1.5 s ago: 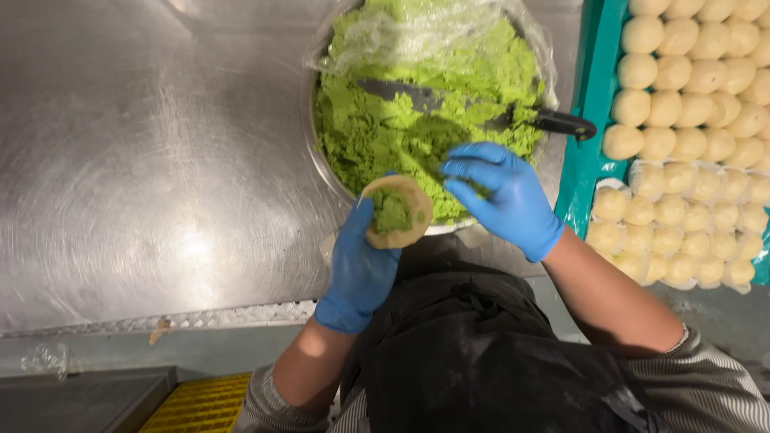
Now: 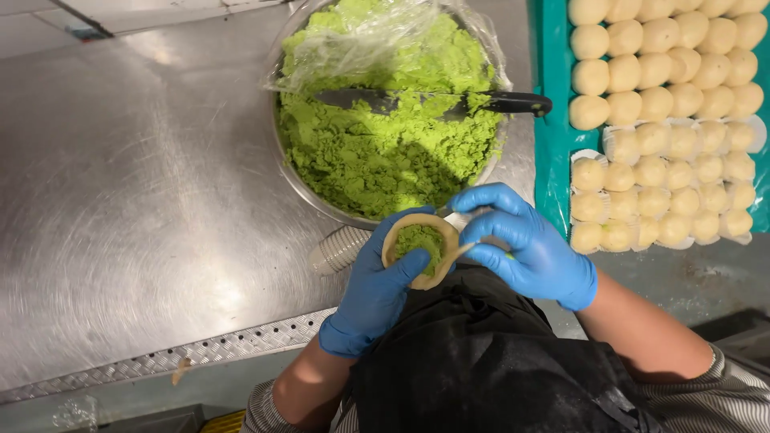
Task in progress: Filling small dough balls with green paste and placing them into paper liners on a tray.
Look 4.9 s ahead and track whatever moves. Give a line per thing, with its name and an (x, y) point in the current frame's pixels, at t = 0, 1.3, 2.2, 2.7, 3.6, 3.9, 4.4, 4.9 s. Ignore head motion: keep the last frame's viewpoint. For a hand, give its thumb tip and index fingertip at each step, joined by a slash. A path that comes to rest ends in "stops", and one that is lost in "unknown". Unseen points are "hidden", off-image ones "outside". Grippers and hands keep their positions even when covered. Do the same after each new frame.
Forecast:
dough ball with green filling: (420, 250) (477, 258) (622, 254) (669, 273) (672, 263) (683, 293) (676, 280) (687, 273)
left hand: (420, 248)/(423, 214) (492, 259)/(496, 228) (655, 265)/(638, 220) (705, 270)/(692, 238) (698, 263)/(695, 240) (705, 291)/(707, 276) (690, 268)/(695, 251) (701, 272)/(708, 249)
right hand: (463, 257)/(465, 245) (515, 266)/(524, 258) (648, 258)/(653, 248) (679, 270)/(685, 256) (687, 272)/(695, 257) (690, 295)/(692, 274) (679, 304)/(689, 291) (692, 284)/(700, 257)

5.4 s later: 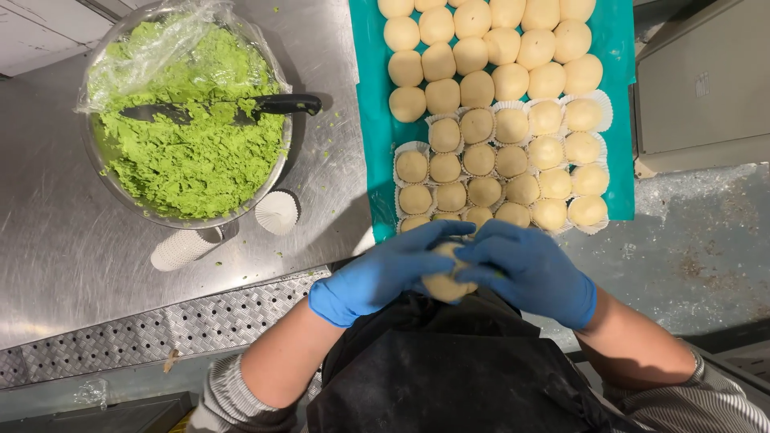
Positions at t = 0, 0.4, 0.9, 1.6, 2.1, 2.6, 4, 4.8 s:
dough ball with green filling: (449, 272) (439, 289) (447, 290) (440, 268) (443, 267) (434, 252) (523, 235) (501, 222)
white paper liner: hidden hidden hidden hidden hidden hidden (291, 207) (460, 215)
left hand: (448, 273)/(469, 235) (403, 239)/(483, 215) (410, 202)/(505, 233) (403, 214)/(481, 207) (400, 210)/(479, 196) (402, 196)/(471, 196) (307, 226)/(294, 223) (450, 256)/(441, 217)
right hand: (461, 282)/(466, 261) (447, 336)/(451, 299) (452, 331)/(466, 305) (442, 297)/(451, 260) (446, 284)/(457, 263) (440, 268)/(442, 238) (572, 197)/(525, 217) (480, 218)/(482, 213)

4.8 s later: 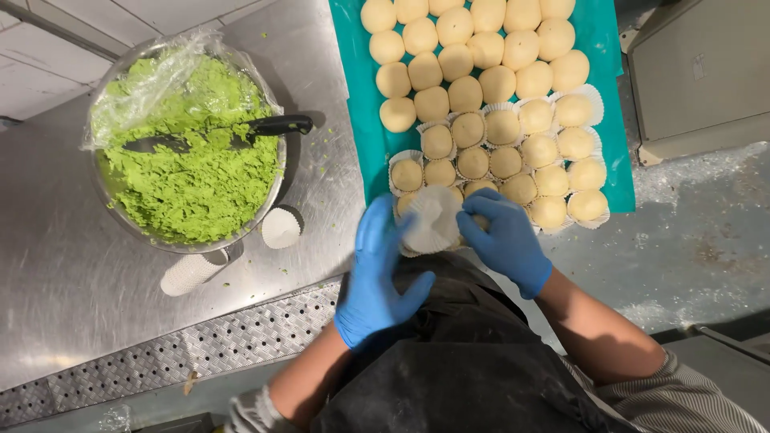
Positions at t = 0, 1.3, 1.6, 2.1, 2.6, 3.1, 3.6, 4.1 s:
dough ball with green filling: (478, 221) (445, 202) (481, 161) (448, 131) (389, 139) (375, 139) stops
pale dough ball: (397, 114) (397, 114) (397, 114) (397, 114) (397, 114) (385, 113) (391, 116) (344, 132)
white paper liner: (436, 218) (440, 208) (474, 164) (443, 136) (384, 139) (371, 139) stops
white paper liner: (426, 223) (402, 213) (339, 204) (319, 186) stops
left hand: (428, 259)/(415, 222) (381, 202)/(388, 204) (326, 194)/(319, 197) (422, 165)/(413, 144) (416, 193)/(411, 166) (352, 218)/(355, 204) (336, 223)/(330, 204) (339, 201)/(353, 182)
right hand: (458, 219)/(461, 214) (465, 196)/(452, 184) (476, 185)/(490, 155) (468, 129)/(467, 117) (406, 155)/(403, 137) (408, 128)/(382, 103) (415, 128)/(396, 103) (369, 183)/(352, 154)

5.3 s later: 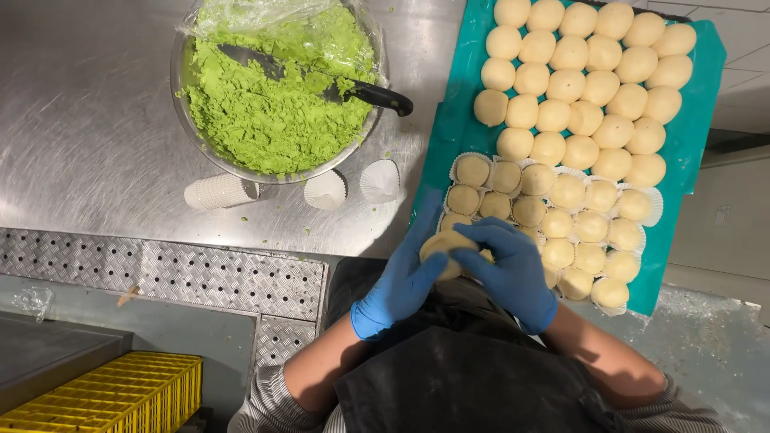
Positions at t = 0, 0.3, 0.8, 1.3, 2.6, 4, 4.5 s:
pale dough ball: (446, 253) (469, 260) (486, 276) (481, 268) (453, 270) (228, 228) (205, 207)
left hand: (446, 250)/(441, 202) (448, 258)/(454, 231) (457, 271)/(458, 250) (461, 276)/(458, 252) (439, 281)/(439, 248) (271, 253)/(269, 239) (247, 221)/(275, 204)
right hand: (458, 260)/(461, 229) (472, 264)/(485, 237) (478, 283)/(489, 247) (479, 275)/(487, 249) (459, 278)/(463, 261) (295, 260)/(295, 222) (270, 210)/(277, 175)

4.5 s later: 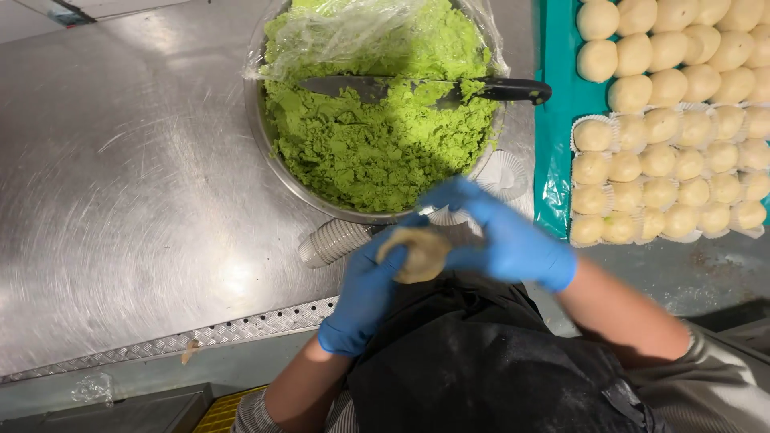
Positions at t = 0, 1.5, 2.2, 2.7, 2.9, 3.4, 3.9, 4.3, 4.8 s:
pale dough ball: (415, 254) (327, 226) (308, 229) (300, 237) (293, 241) (291, 242) (293, 237) stops
black-handled knife: (431, 90) (444, 89) (440, 108) (429, 104) stops
left hand: (405, 252)/(412, 225) (289, 225)/(318, 204) (320, 236)/(295, 219) (259, 246)/(290, 220) (253, 247)/(285, 222) (245, 248)/(280, 221) (246, 246)/(282, 220) (249, 244)/(286, 217) (250, 242)/(287, 215)
right hand: (454, 236)/(439, 195) (471, 60)/(491, 39) (475, 122)/(479, 99) (350, 200)/(322, 185) (346, 206)/(314, 187) (329, 196)/(305, 177) (367, 210)/(340, 202) (390, 210)/(355, 206) (361, 177)/(361, 159)

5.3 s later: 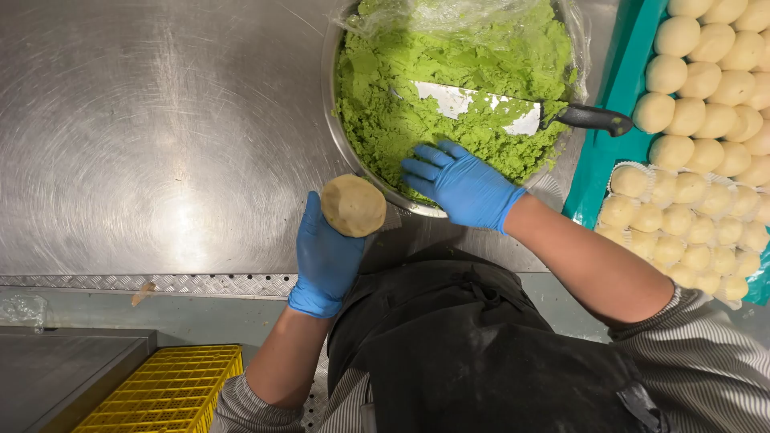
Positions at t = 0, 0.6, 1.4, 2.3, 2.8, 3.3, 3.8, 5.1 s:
pale dough ball: (353, 204) (357, 208) (362, 208) (366, 208) (365, 211) (369, 209) (388, 212) (436, 206)
lump of green paste: hidden (501, 148) (493, 142) (524, 143) (516, 147) (511, 139) (526, 149) (452, 205)
left hand: (309, 198)/(349, 183) (316, 199)/(353, 183) (321, 200)/(354, 184) (324, 201)/(359, 185) (324, 201)/(362, 185) (333, 201)/(366, 187) (354, 204)/(380, 189) (417, 193)/(450, 173)
right hand: (437, 192)/(412, 172) (507, 130)/(479, 124) (510, 124)/(482, 130) (504, 146)/(510, 131) (501, 152)/(491, 134) (524, 121)/(510, 128) (540, 110)/(516, 141) (436, 229)/(441, 191)

